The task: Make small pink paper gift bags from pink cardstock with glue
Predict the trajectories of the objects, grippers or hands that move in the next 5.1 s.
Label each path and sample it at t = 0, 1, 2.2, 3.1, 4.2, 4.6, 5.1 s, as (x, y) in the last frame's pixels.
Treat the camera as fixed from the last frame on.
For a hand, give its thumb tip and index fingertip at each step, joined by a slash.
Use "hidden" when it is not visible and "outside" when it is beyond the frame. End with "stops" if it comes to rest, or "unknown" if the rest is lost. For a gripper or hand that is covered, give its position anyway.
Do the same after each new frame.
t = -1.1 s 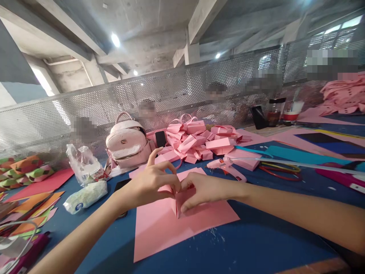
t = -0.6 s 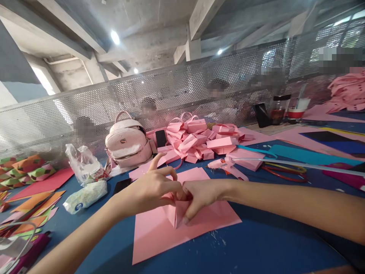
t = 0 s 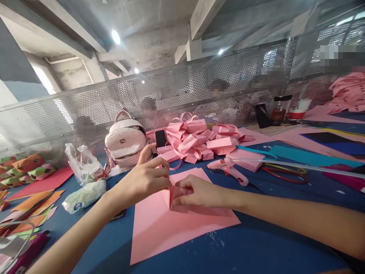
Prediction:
folded pink cardstock bag piece: (176, 196) (174, 175) (169, 170) (172, 173) (169, 170) (169, 171) (165, 184)
left hand: (172, 178)/(168, 187) (167, 175)/(176, 170) (168, 190)/(172, 157) (166, 175)/(172, 161) (163, 174)/(166, 166) (158, 169)/(164, 167) (161, 176)/(162, 181)
right hand: (172, 205)/(189, 199) (167, 178)/(173, 186) (170, 165)/(181, 178) (170, 165)/(175, 180) (168, 168)/(164, 174) (169, 166)/(168, 174) (167, 174)/(175, 180)

